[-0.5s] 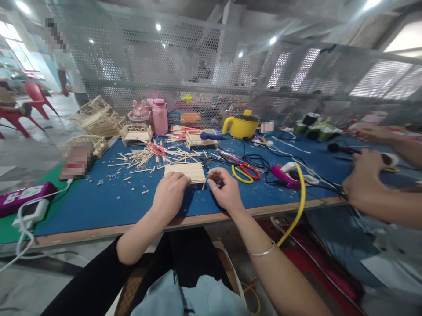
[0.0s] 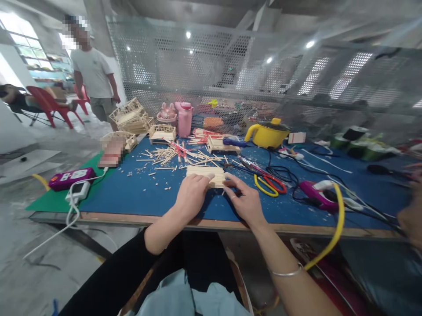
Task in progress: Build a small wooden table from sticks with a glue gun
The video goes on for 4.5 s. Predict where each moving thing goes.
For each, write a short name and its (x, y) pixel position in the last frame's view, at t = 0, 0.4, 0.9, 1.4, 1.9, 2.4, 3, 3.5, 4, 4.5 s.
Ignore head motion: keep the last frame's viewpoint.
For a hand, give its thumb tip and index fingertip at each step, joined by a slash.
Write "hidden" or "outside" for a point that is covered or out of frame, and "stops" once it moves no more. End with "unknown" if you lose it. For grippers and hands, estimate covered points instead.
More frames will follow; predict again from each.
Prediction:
left hand: (207, 184)/(213, 176) (180, 186)/(176, 168) (184, 185)/(183, 169) (184, 184)/(182, 167) (185, 184)/(183, 170) stops

